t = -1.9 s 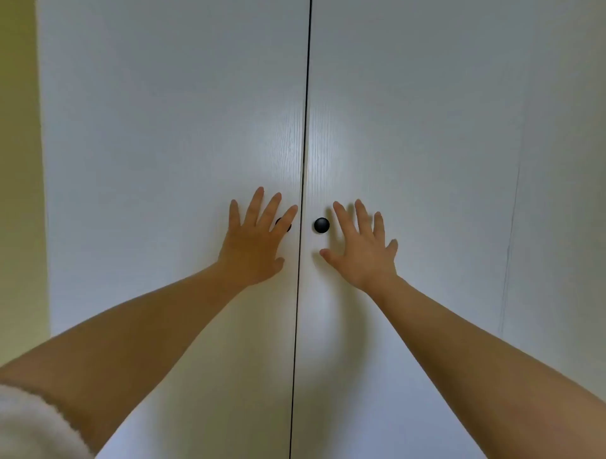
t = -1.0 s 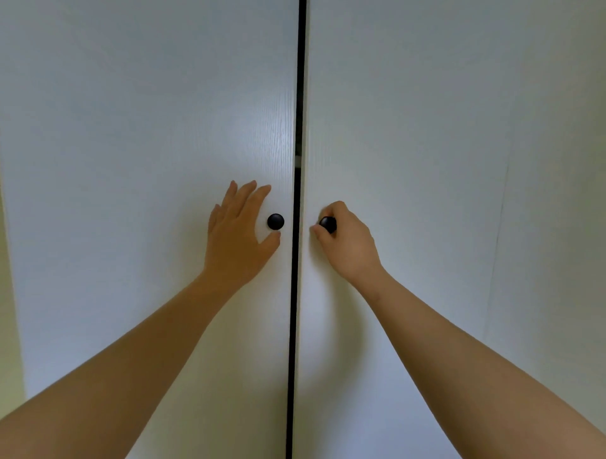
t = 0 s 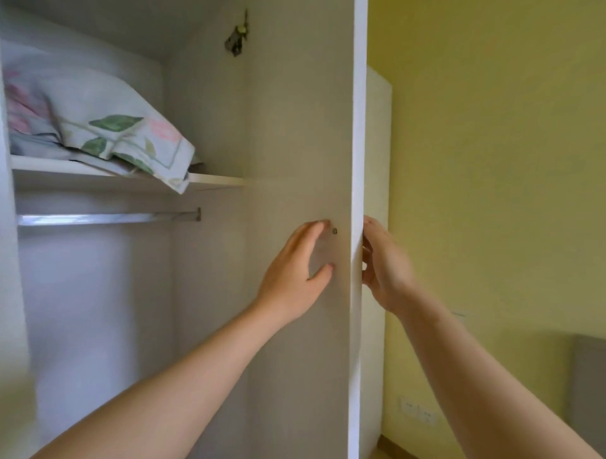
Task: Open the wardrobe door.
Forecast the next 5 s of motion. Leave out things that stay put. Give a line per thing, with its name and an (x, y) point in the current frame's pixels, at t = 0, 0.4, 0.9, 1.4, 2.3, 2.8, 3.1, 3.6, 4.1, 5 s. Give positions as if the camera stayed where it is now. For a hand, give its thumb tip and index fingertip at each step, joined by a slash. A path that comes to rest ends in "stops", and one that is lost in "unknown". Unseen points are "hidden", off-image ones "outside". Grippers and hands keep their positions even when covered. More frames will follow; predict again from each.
white wardrobe door with black knob: (305, 227) (322, 230) (232, 147) stops
white wardrobe door with black knob: (11, 312) (11, 312) (11, 312) (11, 312) outside outside hidden hidden hidden hidden
left hand: (332, 258)/(327, 213) (372, 276)/(365, 229) (336, 261)/(335, 232) (125, 254)/(135, 235) outside outside unknown
right hand: (353, 223)/(335, 222) (403, 243)/(395, 252) (369, 235)/(361, 225) (186, 248)/(180, 253) (68, 282)/(64, 290) outside unknown

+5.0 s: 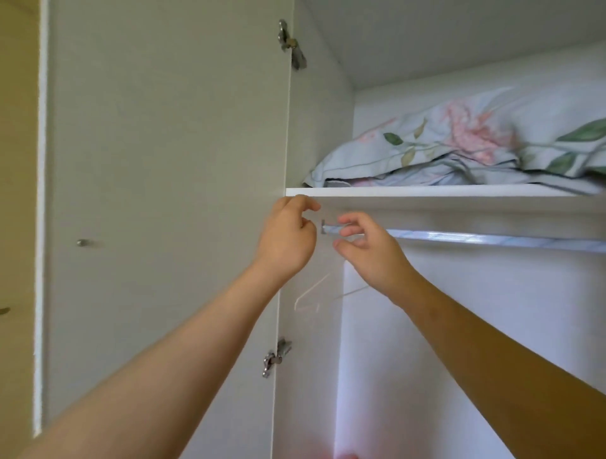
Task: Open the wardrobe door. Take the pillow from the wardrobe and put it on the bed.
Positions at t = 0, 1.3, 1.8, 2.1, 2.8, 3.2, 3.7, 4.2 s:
pale blue floral pillow: (469, 137) (452, 136) (475, 111) (489, 107) (489, 116) (463, 124) (470, 137) (442, 164)
left hand: (298, 221)/(314, 204) (484, 193)/(466, 151) (424, 72)/(422, 86) (452, 124)/(462, 72) (428, 138)/(456, 107) (380, 135)/(382, 124) (439, 130)/(432, 140) (435, 175)/(427, 188)
right hand: (333, 237)/(333, 217) (595, 104)/(590, 94) (476, 62)/(469, 58) (501, 130)/(484, 126) (506, 178)/(496, 143) (501, 179)/(497, 148) (502, 193)/(479, 190) (469, 124)/(510, 109)

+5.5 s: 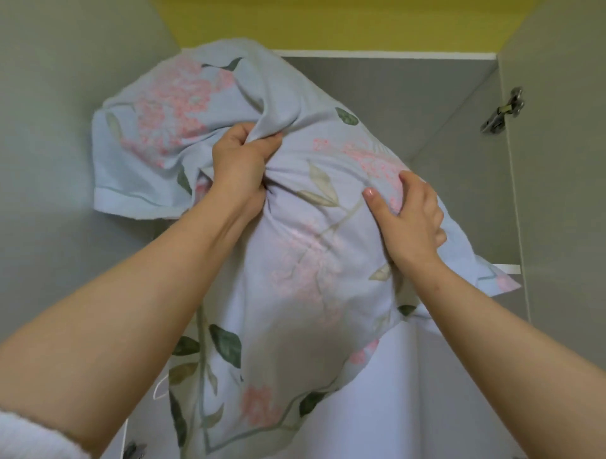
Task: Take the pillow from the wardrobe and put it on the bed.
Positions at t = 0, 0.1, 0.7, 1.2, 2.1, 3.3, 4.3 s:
pale blue floral pillow: (294, 218) (289, 218) (306, 245) (339, 344) outside hidden hidden
left hand: (281, 138)/(271, 135) (290, 133)/(279, 127) (275, 144)/(245, 139) (250, 257)/(265, 287) outside outside unknown
right hand: (367, 188)/(398, 169) (380, 168)/(402, 159) (385, 176)/(399, 175) (424, 226)/(425, 220) outside unknown

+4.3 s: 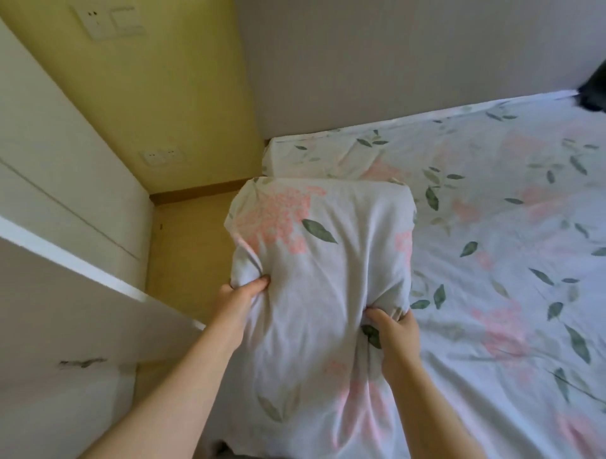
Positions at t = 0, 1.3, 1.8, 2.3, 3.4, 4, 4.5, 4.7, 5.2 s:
pale blue floral pillow: (317, 317) (354, 202) (349, 159) (367, 145) (365, 159) (354, 156) (362, 155) stops
left hand: (269, 280)/(263, 276) (341, 124)/(333, 126) (349, 73)/(344, 76) (385, 58)/(377, 59) (314, 130)/(310, 126) (301, 126)/(302, 123) (333, 142)/(336, 144) (342, 161)/(346, 160) (346, 164)/(351, 161)
right hand: (367, 313)/(374, 299) (401, 176)/(412, 179) (383, 119)/(392, 131) (403, 102)/(410, 125) (347, 165)/(349, 171) (329, 165)/(328, 171) (355, 167)/(357, 172) (370, 178)/(368, 180) (374, 190)/(372, 189)

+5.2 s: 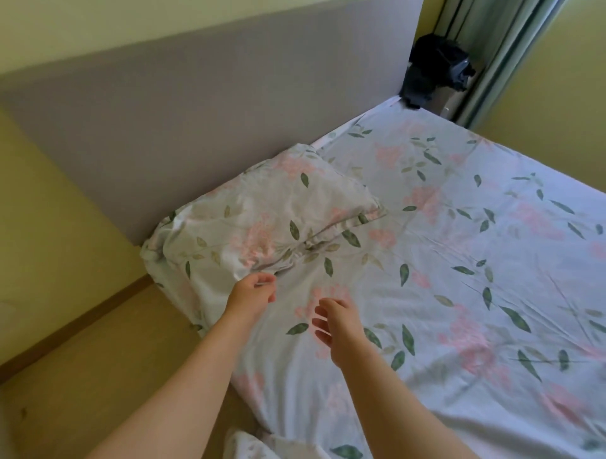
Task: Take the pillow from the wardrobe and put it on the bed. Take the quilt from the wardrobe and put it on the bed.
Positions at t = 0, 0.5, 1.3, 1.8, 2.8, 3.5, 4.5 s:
left hand: (272, 283)/(277, 279) (282, 365)/(287, 360) unknown
right hand: (321, 305)/(317, 304) (340, 380)/(337, 375) unknown

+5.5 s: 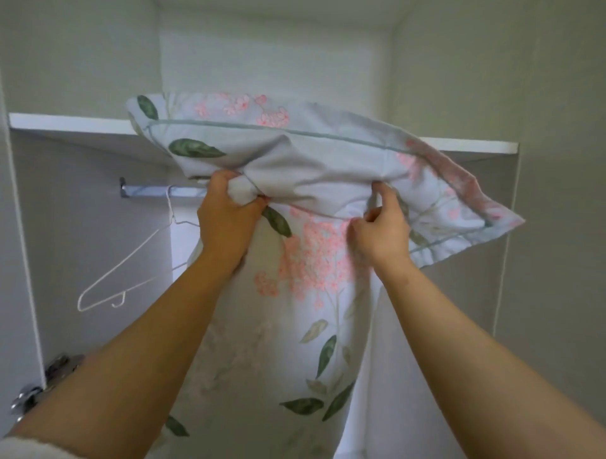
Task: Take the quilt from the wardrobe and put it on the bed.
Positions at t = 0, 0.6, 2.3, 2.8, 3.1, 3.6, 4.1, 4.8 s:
white wardrobe door with black knob: (13, 274) (13, 274) outside outside outside (124, 440) (188, 389) (193, 392)
pale blue floral pillow: (298, 265) (319, 444) hidden outside outside outside outside outside
left hand: (266, 186)/(243, 178) (270, 308)/(236, 295) unknown
right hand: (359, 218)/(371, 181) (347, 275)/(343, 269) unknown

